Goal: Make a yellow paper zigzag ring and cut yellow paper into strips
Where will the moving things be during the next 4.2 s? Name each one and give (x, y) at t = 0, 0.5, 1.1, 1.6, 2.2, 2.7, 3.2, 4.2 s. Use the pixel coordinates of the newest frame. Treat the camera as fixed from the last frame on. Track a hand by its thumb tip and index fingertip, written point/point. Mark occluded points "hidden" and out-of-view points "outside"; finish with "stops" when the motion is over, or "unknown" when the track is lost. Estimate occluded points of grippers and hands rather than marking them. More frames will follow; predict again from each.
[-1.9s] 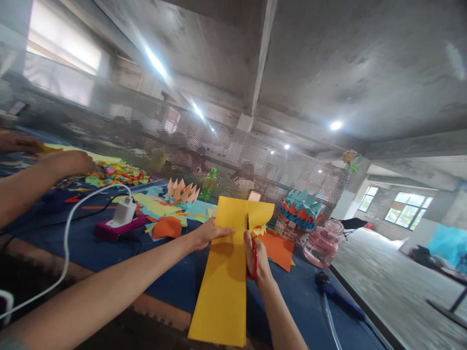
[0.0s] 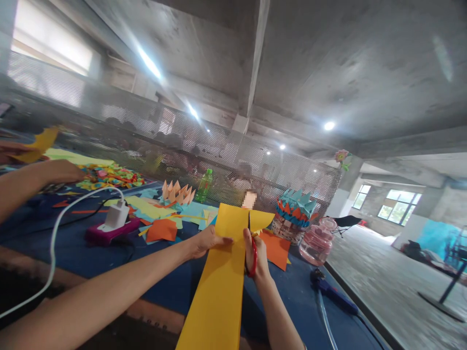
red and yellow scissors: (252, 245) (254, 244) (255, 243) (255, 243) (272, 244) (279, 262) (283, 268) (283, 268)
stack of long yellow paper strips: (220, 274) (220, 275) (220, 277) (219, 278) (215, 252) (208, 241) (208, 247) (221, 237)
yellow paper strip: (260, 221) (261, 221) (261, 222) (261, 224) (242, 239) stops
left hand: (236, 242)/(240, 235) (237, 245)/(241, 236) (237, 248)/(242, 239) (236, 249)/(241, 242) (222, 224)/(220, 220) (211, 219)/(208, 213) (214, 222)/(210, 220) (214, 228)/(212, 225)
right hand: (243, 230)/(244, 246) (245, 229)/(243, 244) (246, 227)/(244, 242) (247, 228)/(245, 243) (269, 237)/(270, 242) (279, 254)/(280, 254) (226, 230)/(221, 245) (238, 235)/(236, 239)

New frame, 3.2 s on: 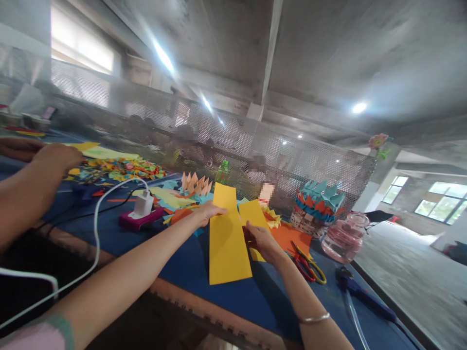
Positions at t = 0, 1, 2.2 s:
stack of long yellow paper strips: (227, 236) (240, 227) hidden
left hand: (232, 213)/(228, 210) (232, 218)/(230, 216) (238, 205)/(236, 208)
right hand: (245, 221)/(240, 235) (256, 226)/(255, 229) unknown

